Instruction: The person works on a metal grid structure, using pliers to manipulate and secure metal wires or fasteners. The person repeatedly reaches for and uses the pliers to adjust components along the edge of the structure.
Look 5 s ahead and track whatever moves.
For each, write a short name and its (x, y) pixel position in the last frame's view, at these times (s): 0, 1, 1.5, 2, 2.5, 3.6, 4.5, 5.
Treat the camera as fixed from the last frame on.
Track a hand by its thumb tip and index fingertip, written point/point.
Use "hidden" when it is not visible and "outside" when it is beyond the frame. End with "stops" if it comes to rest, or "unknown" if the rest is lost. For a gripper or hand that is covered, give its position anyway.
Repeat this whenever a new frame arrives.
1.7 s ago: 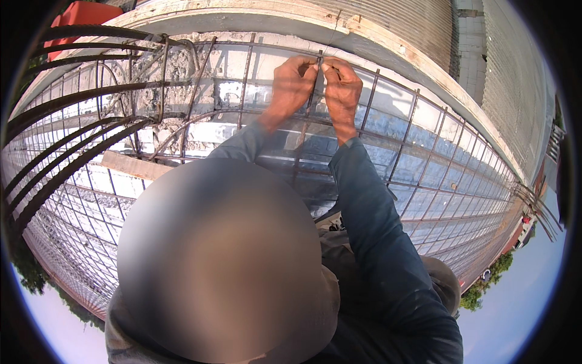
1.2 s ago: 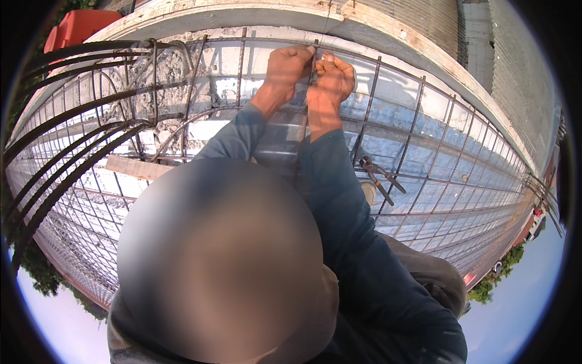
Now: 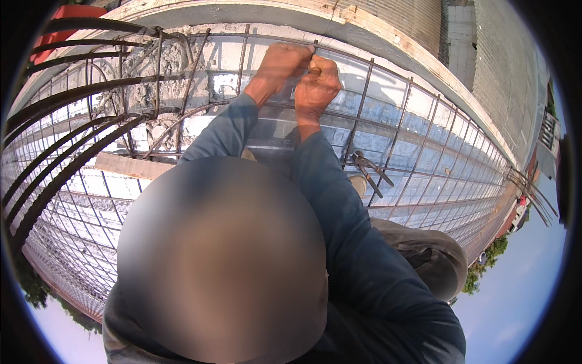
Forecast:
thin metal tie wire: (315, 53) (312, 47) (312, 33) (318, 42) (325, 43) (324, 38) (322, 40) (309, 37)
left hand: (313, 51)/(313, 60) (298, 44)/(299, 45) (311, 32)/(306, 29) (311, 46)/(315, 37) (317, 44)/(316, 37) (314, 41)/(318, 41) (316, 42)/(319, 41) (312, 42)/(312, 36)
right hand: (316, 66)/(313, 62) (328, 55)/(325, 49) (322, 34)/(316, 29) (329, 44)/(329, 46) (337, 39)/(333, 42) (330, 37)/(325, 33) (328, 42)/(328, 37) (319, 38)/(321, 36)

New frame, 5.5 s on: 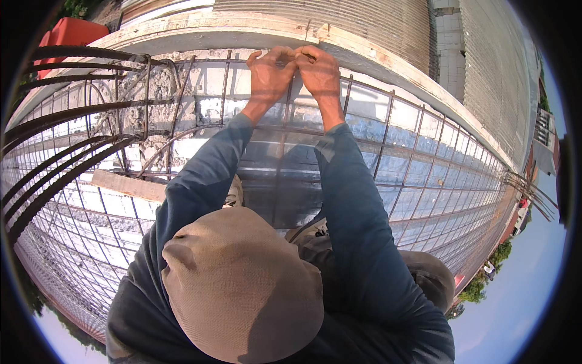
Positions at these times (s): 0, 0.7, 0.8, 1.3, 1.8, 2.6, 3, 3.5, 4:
thin metal tie wire: (296, 55) (331, 64) (337, 74) (335, 100) (349, 67) (333, 35) (330, 19) (310, 27) (314, 29)
left hand: (297, 62)/(293, 56) (304, 59)/(294, 54) (299, 58)/(289, 53) (293, 52)/(285, 57) (294, 55)/(285, 58) (314, 22)/(323, 11) (316, 12)/(326, 5) (294, 29)/(300, 21) (315, 38)/(304, 32)
right hand: (300, 57)/(296, 53) (372, 85)/(363, 80) (378, 106)/(381, 104) (373, 142)/(373, 138) (398, 87)/(386, 84) (360, 56)/(347, 47) (343, 33)/(342, 32) (337, 29)/(331, 28) (331, 24)/(320, 22)

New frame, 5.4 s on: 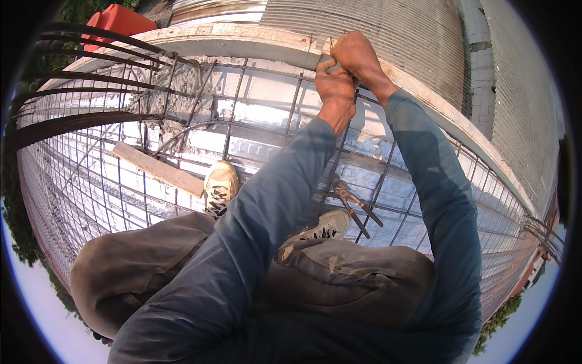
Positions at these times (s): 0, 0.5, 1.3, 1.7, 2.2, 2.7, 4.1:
thin metal tie wire: (331, 58) (335, 54) (330, 56) (322, 66) (329, 68) (310, 54) (338, 67)
left hand: (348, 64)/(337, 61) (335, 58)/(339, 53) (334, 75)/(336, 68) (333, 77)/(337, 72) (332, 77)/(333, 71) (299, 61)/(304, 54) (351, 83)/(353, 77)
right hand: (335, 51)/(340, 54) (339, 56)/(341, 61) (335, 32)/(333, 31) (312, 41)/(311, 41) (329, 44)/(330, 45) (322, 50)/(326, 49) (337, 59)/(340, 52)

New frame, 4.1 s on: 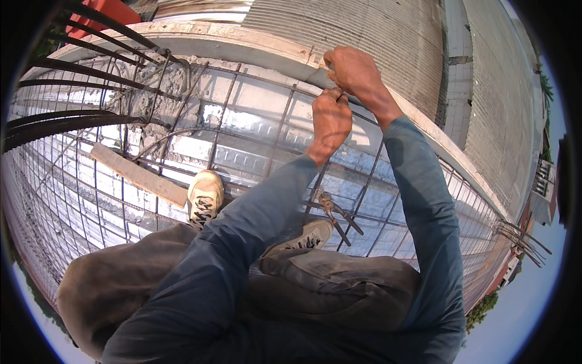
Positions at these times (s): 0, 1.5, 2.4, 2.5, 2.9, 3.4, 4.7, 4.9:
thin metal tie wire: (331, 80) (302, 83) (294, 82) (295, 84) (320, 77) (331, 78) (319, 73) (321, 78)
left hand: (343, 98)/(345, 92) (329, 95)/(328, 97) (332, 99)/(330, 99) (326, 98)/(327, 97) (318, 86)/(323, 79) (331, 97)/(331, 87) (338, 50)/(323, 42) (335, 68)/(322, 56)
right hand: (330, 72)/(334, 66) (304, 60)/(302, 58) (296, 68)/(294, 62) (297, 64)/(295, 58) (326, 69)/(329, 71) (341, 73)/(345, 75) (315, 85)/(312, 76) (315, 91)/(310, 84)

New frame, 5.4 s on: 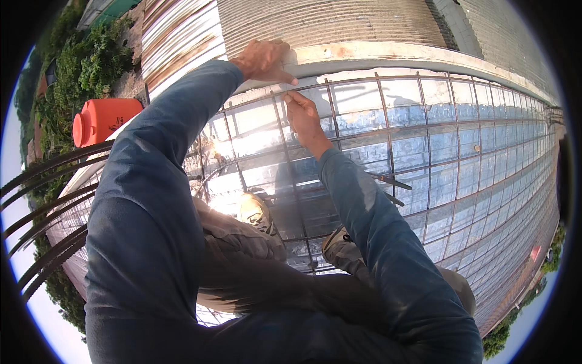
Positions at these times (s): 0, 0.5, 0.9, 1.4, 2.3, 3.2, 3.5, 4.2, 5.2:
thin metal tie wire: (286, 89) (291, 97) (293, 90) (300, 88) (298, 85) (291, 72) (292, 76) (290, 84) (287, 88)
left hand: (294, 81)/(282, 55) (291, 88)/(285, 51) (290, 90)/(285, 54) (290, 87)/(285, 53) (292, 87)/(285, 55) (286, 79)/(285, 48) (286, 82)/(286, 50) (281, 56)/(285, 37) (289, 98)/(297, 95)
right hand: (286, 96)/(279, 100) (291, 98)/(291, 107) (296, 93)/(306, 100) (302, 95)/(309, 95) (305, 91)/(302, 90) (296, 77)/(295, 77) (295, 84)/(296, 86) (296, 104)/(294, 101) (291, 111)/(292, 106)

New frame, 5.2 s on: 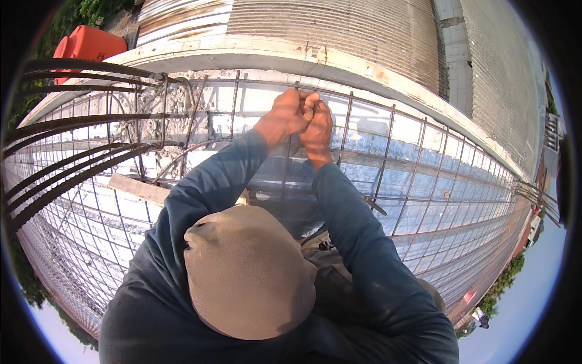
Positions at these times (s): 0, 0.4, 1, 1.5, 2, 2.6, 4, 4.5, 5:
thin metal tie wire: (307, 84) (322, 89) (324, 88) (298, 87) hidden hidden (316, 87) (322, 86) (321, 85)
left hand: (305, 94)/(314, 95) (312, 93)/(324, 91) (318, 93)/(328, 91) (306, 97)/(320, 99) (310, 94)/(321, 91) (313, 92)/(322, 92) (310, 90)/(321, 86) (313, 87)/(321, 84) (316, 90)/(316, 79)
right hand: (303, 108)/(306, 103) (314, 105)/(318, 104) (315, 93)/(318, 90) (303, 82)/(304, 82) (306, 91)/(309, 88) (309, 87)/(312, 84) (315, 88)/(314, 86) (327, 82)/(325, 84) (323, 86)/(314, 81)

